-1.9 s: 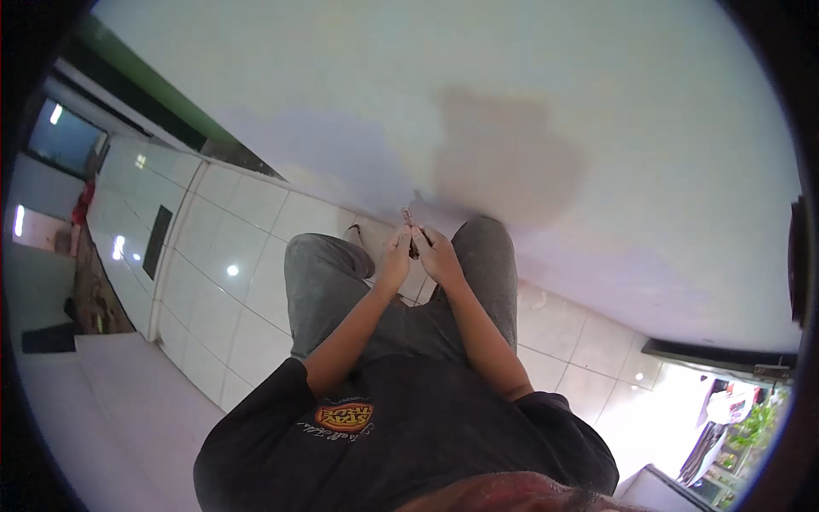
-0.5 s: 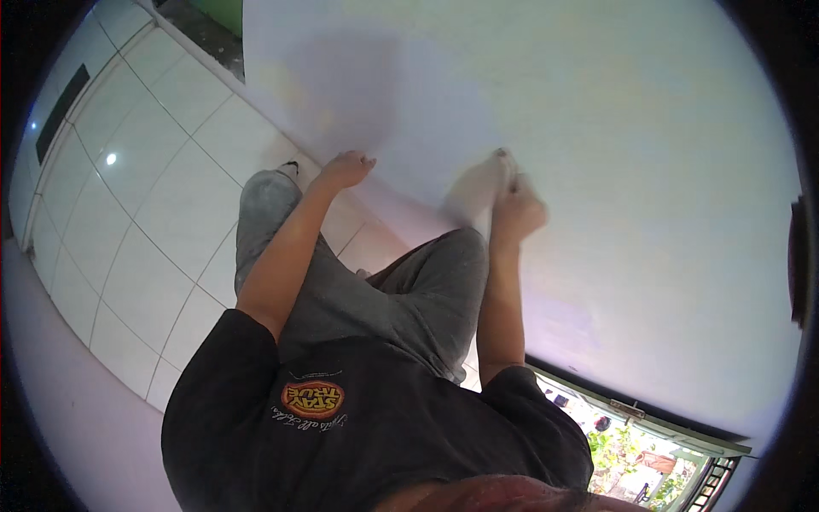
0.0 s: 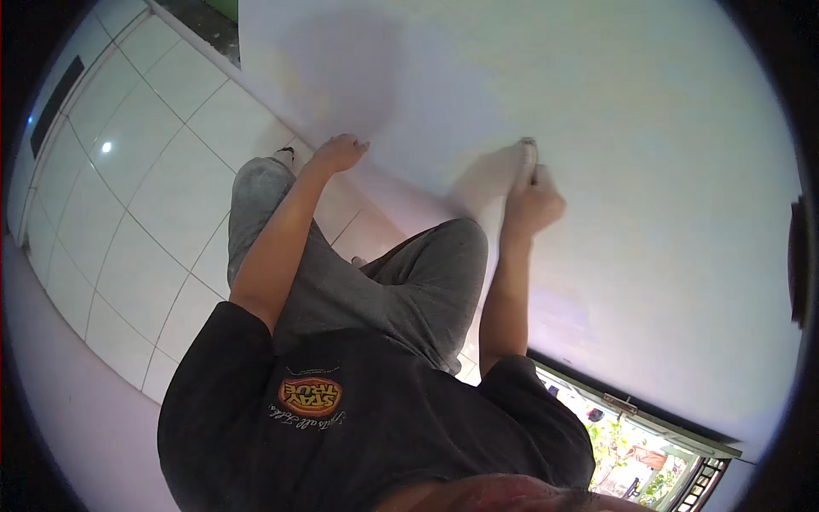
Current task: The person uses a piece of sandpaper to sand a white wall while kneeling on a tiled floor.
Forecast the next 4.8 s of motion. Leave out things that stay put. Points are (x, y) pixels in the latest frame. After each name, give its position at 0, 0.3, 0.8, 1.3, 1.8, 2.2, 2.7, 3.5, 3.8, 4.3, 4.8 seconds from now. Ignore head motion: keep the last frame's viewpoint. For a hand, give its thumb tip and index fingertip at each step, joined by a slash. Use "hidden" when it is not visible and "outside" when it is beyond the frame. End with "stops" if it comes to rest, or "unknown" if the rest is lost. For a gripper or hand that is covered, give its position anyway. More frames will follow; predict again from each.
folded dark brown sandpaper: (531, 154) (507, 155) (508, 152) (480, 165) (456, 164) (476, 163) (478, 160) (540, 133) (471, 158) (488, 149) (515, 140)
right hand: (509, 151)/(511, 177) (497, 152)/(499, 163) (497, 146)/(497, 165) (480, 155)/(482, 171) (460, 160)/(470, 171) (473, 157)/(478, 167) (479, 155)/(486, 171) (517, 137)/(514, 156) (472, 153)/(475, 161) (481, 142)/(482, 160) (497, 136)/(494, 148)

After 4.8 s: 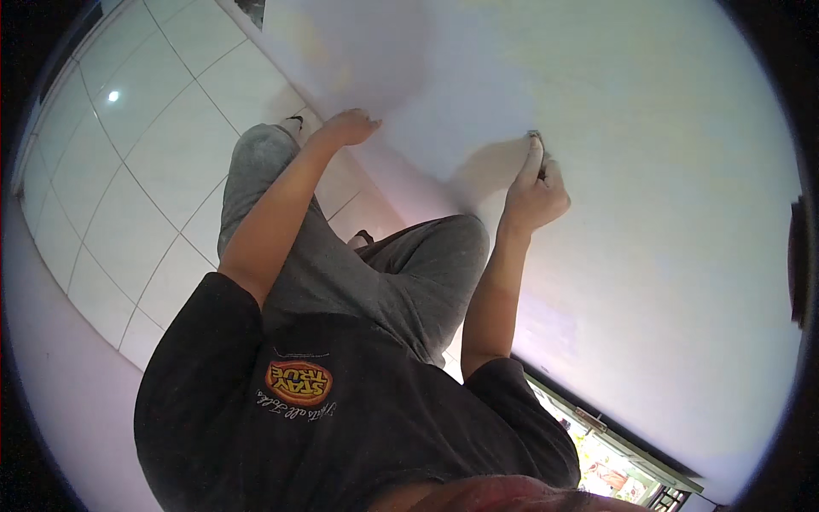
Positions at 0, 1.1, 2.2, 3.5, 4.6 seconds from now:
folded dark brown sandpaper: (540, 147) (506, 153) (521, 153) (508, 155) (525, 149)
right hand: (523, 140)/(517, 151) (504, 147)/(504, 153) (524, 147)/(526, 169) (515, 149)/(520, 157) (526, 146)/(528, 158)

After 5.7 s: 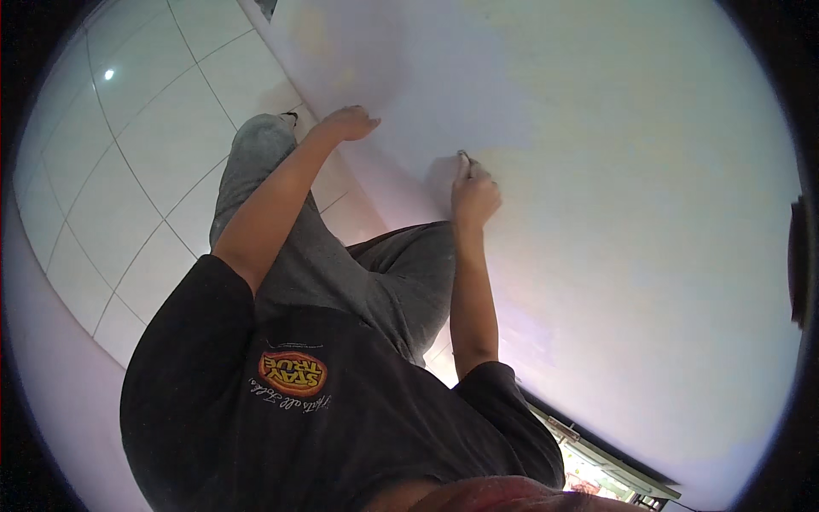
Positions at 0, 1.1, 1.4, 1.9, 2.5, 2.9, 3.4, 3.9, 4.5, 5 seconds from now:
folded dark brown sandpaper: (466, 161) (498, 161) (503, 161) (391, 207) (387, 205) (406, 196) (398, 190) (412, 197) (403, 206) (411, 201)
folded reddish-brown sandpaper: (377, 120) (378, 121) (378, 122) (363, 125) (381, 182) (373, 187) (376, 192) (378, 168) (400, 182) (409, 181)
left hand: (380, 123)/(365, 121) (380, 122)/(362, 120) (374, 127)/(359, 120) (368, 124)/(349, 126) (386, 193)/(382, 196) (375, 190)/(372, 197) (380, 194)/(375, 202) (380, 166)/(368, 168) (401, 184)/(395, 186) (413, 190)/(397, 186)
right hand: (471, 158)/(476, 166) (485, 156)/(483, 165) (487, 154)/(486, 161) (394, 211)/(395, 219) (378, 203)/(387, 200) (394, 194)/(407, 175) (392, 187)/(412, 171) (408, 194)/(408, 186) (392, 209)/(416, 181) (405, 210)/(426, 182)

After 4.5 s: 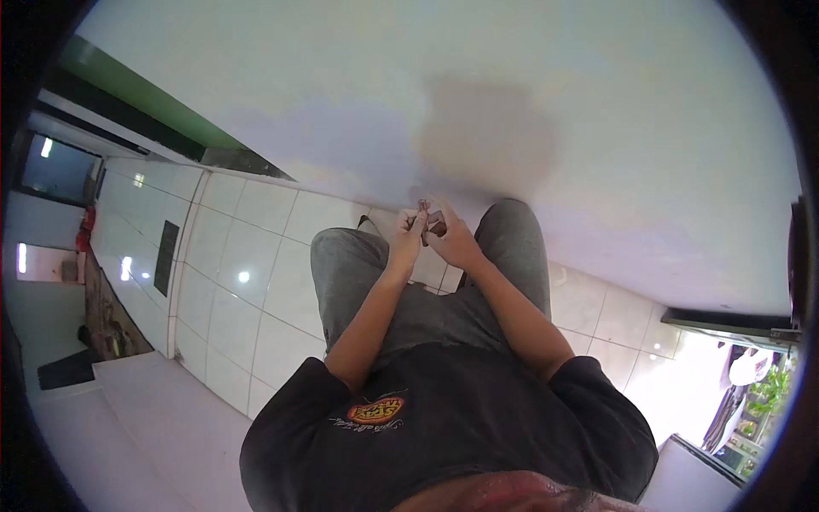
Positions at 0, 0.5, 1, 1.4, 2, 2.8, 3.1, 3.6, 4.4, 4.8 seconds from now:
folded dark brown sandpaper: (436, 225) (443, 216) (434, 135) (401, 91) (425, 108) (429, 118) (413, 14) (426, 81) (419, 108) (435, 130)
folded reddish-brown sandpaper: (422, 210) (436, 203) (398, 187) (393, 176) (389, 168) (389, 170) (379, 177) (389, 175) (386, 180) (392, 175)
left hand: (423, 211)/(424, 216) (443, 207)/(433, 213) (398, 186)/(394, 192) (387, 180)/(384, 183) (385, 170)/(384, 169) (386, 174)/(386, 176) (376, 175)/(377, 182) (389, 180)/(386, 184) stops
right hand: (427, 233)/(431, 200) (445, 226)/(442, 194) (451, 143)/(422, 121) (410, 90)/(391, 86) (444, 94)/(417, 94) (451, 111)/(420, 111) (440, 35)/(405, 22) (419, 89)/(423, 78) (415, 100)/(437, 112) (426, 123)/(449, 126)

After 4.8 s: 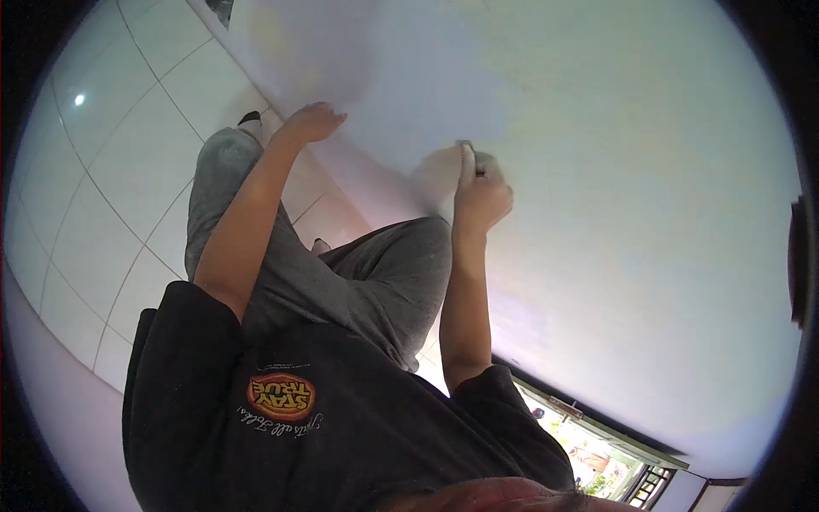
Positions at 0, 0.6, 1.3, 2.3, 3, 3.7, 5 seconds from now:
folded dark brown sandpaper: (471, 152) (489, 144) (500, 139) (449, 138) (518, 145) (444, 148) (343, 213)
folded reddish-brown sandpaper: (343, 115) (338, 118) (334, 119) (326, 114) (312, 118) (325, 117) (316, 149)
left hand: (341, 120)/(326, 118) (333, 123)/(324, 116) (331, 117)/(316, 118) (325, 119)/(312, 116) (318, 115)/(302, 122) (330, 116)/(312, 122) (322, 148)/(303, 151)
right hand: (474, 143)/(482, 160) (490, 137)/(492, 151) (495, 131)/(497, 143) (460, 133)/(467, 144) (506, 138)/(507, 159) (450, 141)/(460, 153) (341, 202)/(344, 216)

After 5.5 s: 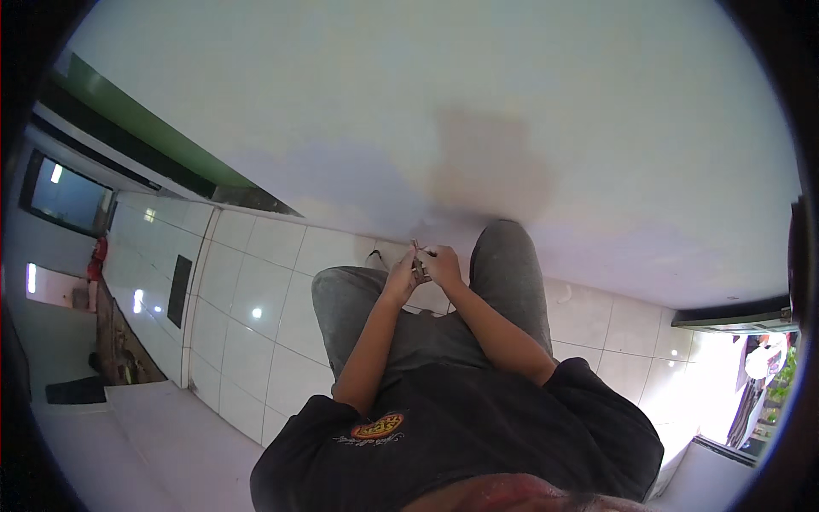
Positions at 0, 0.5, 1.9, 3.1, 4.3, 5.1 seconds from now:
folded dark brown sandpaper: (430, 253) (439, 244) (422, 261) (417, 272) stops
folded reddish-brown sandpaper: (417, 259) (383, 216) (378, 184) (390, 204) (388, 212) (381, 176)
left hand: (410, 247)/(423, 250) (376, 208)/(389, 225) (377, 178)/(380, 202) (382, 200)/(389, 224) (382, 206)/(388, 234) (376, 174)/(389, 202)
right hand: (417, 253)/(421, 257) (425, 242)/(428, 246) (412, 263)/(418, 264) (408, 278)/(417, 275) (410, 283)/(418, 274) (415, 281)/(424, 273)

